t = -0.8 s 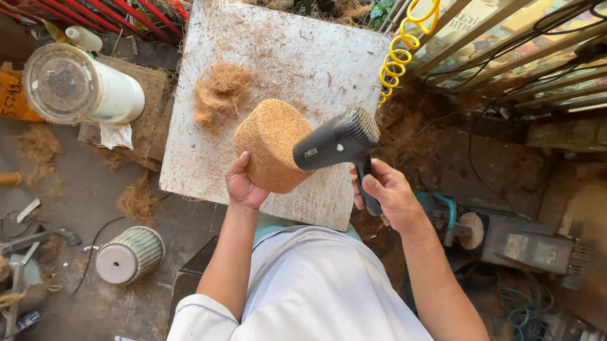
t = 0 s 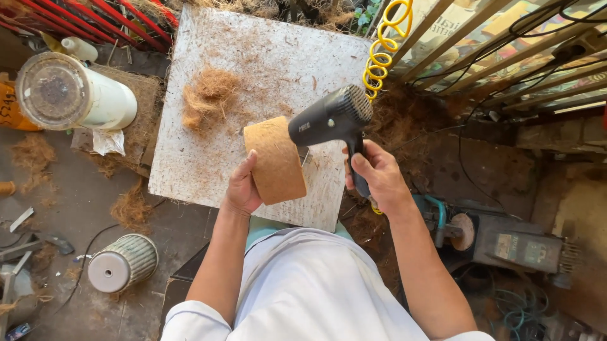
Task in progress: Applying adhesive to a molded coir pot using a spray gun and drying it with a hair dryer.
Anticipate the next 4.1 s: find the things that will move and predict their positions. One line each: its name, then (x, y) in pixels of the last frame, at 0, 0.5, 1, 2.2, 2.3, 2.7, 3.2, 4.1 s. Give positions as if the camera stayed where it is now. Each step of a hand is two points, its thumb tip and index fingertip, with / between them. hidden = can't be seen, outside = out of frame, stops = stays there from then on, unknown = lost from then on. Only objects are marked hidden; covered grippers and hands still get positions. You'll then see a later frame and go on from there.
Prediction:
brown molded coir pot: (275, 161) (294, 167) (296, 158) (289, 149) (286, 152) (268, 151) (263, 159) (260, 159)
black hair dryer: (337, 121) (345, 120) (334, 126) (357, 105) (353, 112) (341, 126) (302, 118) (336, 112)
left hand: (252, 152)/(270, 139) (261, 146)/(294, 142) (258, 138)/(299, 138) (269, 148)/(275, 139) (258, 146)/(265, 136) (237, 159)/(249, 146) (233, 175)/(244, 165) (230, 174)/(240, 161)
right hand: (354, 157)/(346, 156) (356, 160)/(351, 157) (351, 162)/(349, 154) (366, 144)/(361, 143) (367, 143)/(362, 144) (352, 154)/(348, 158) (316, 148)/(315, 150) (347, 145)/(340, 141)

